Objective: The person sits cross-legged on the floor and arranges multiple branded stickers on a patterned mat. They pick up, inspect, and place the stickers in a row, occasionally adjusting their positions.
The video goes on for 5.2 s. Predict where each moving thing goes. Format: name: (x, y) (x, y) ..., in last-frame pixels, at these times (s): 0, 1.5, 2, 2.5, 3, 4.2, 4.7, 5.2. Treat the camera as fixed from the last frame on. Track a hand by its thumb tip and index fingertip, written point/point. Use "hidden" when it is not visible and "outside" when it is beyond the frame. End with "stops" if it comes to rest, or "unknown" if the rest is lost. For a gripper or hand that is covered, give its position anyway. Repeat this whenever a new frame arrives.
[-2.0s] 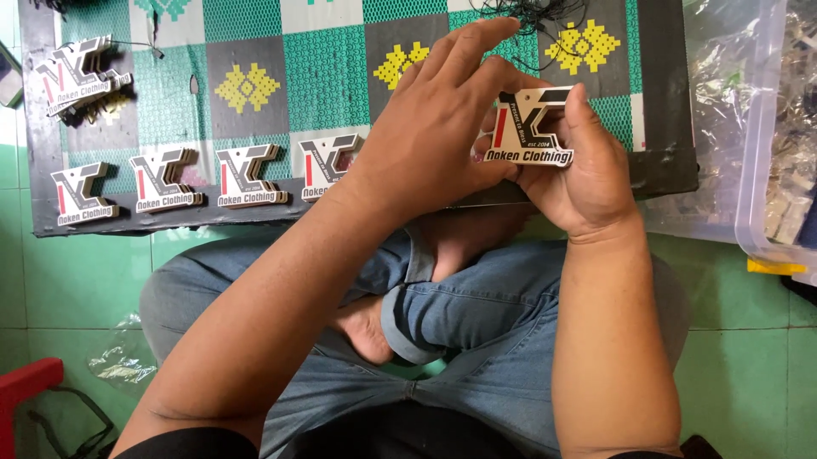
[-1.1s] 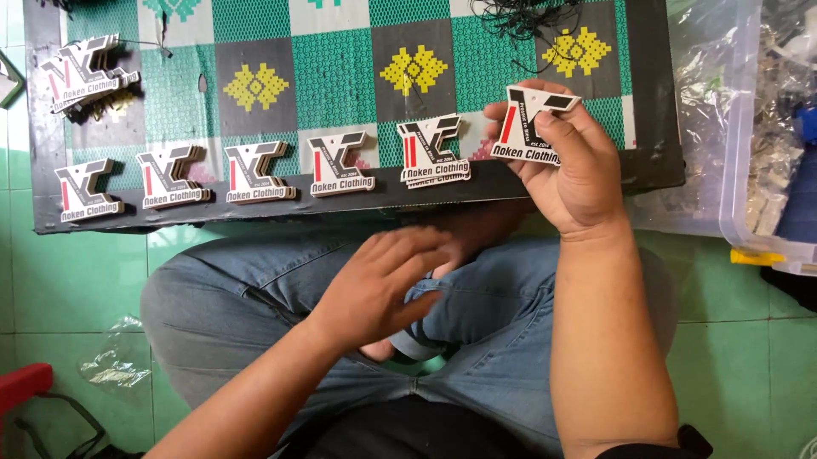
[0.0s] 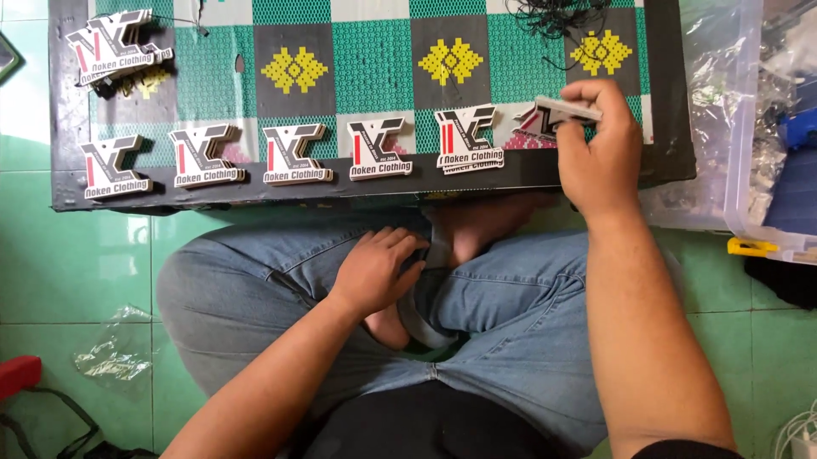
stack of Noken Clothing tags: (468, 139) (465, 137) (463, 130) (459, 116) (467, 126) (466, 123) (475, 91) hidden
small loose stack of Noken Clothing tags: (557, 119) (622, 113) stops
left hand: (421, 266)/(423, 249) (426, 271)/(424, 259) (439, 152)/(427, 91) (446, 138)/(447, 99) (455, 138)/(452, 113) (469, 270)/(471, 256) (394, 234)/(396, 221) (398, 222)/(396, 214)
right hand: (575, 121)/(565, 98) (465, 172)/(453, 104) (461, 166)/(463, 113) (483, 139)/(457, 96) (487, 133)/(467, 102) (483, 129)/(461, 97) (482, 85)/(468, 56) (405, 27)/(414, 8)

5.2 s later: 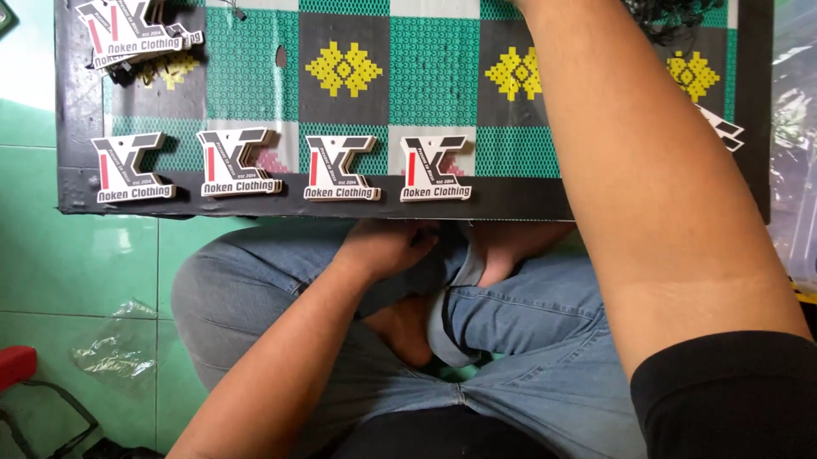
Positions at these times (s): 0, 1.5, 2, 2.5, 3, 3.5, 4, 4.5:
stack of Noken Clothing tags: (342, 168) (342, 168) (342, 168) (342, 168) (339, 175) (328, 87) hidden hidden
stack of Noken Clothing tags: (435, 168) (441, 108) (439, 57) stops
right hand: (475, 29)/(487, 7) (425, 156)/(436, 75) (435, 101)/(442, 34) (348, 225)/(294, 121) (345, 214)/(297, 127) (336, 137)/(281, 21) unknown

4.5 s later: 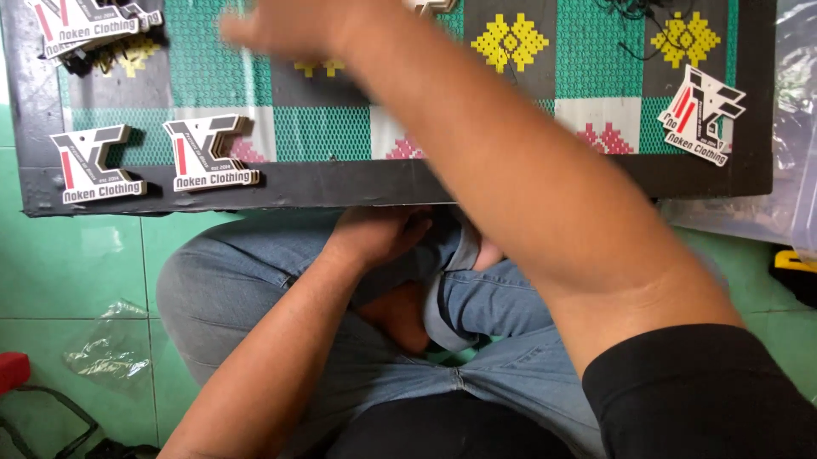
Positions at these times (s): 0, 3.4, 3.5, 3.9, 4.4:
stack of Noken Clothing tags: (209, 153) hidden hidden (323, 40) (323, 40)
left hand: (426, 223)/(425, 211) (429, 229)/(430, 214) (428, 245)/(435, 218) (204, 249)/(179, 172) (112, 213)/(88, 125)

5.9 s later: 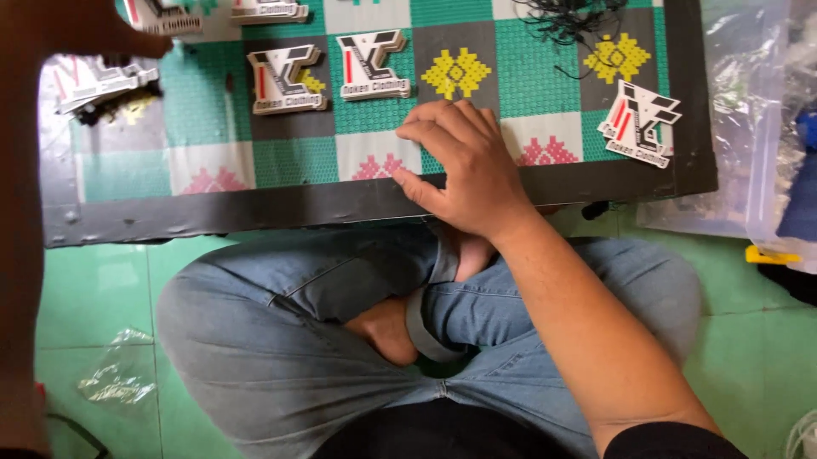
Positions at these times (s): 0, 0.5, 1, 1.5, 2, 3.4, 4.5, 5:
pile of tags with black strings: (105, 80) (105, 80) (105, 80) (105, 80) (105, 80) (102, 80) (99, 107) (99, 107)

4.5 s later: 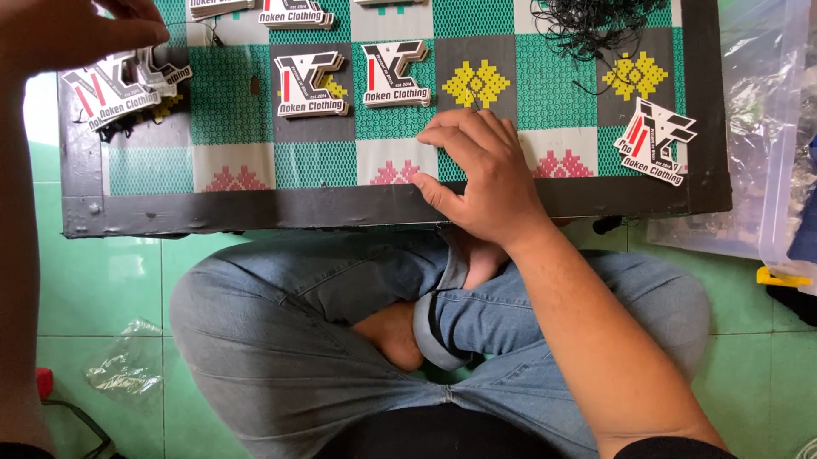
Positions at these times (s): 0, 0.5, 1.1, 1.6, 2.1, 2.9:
single Noken Clothing tag: hidden hidden (328, 133) (440, 157) (431, 152) (429, 152)
right hand: (413, 175)/(420, 140) (417, 174)/(420, 141) (421, 173)/(435, 102) (442, 145)/(446, 123) (448, 136)/(450, 134) (448, 137)/(449, 136)

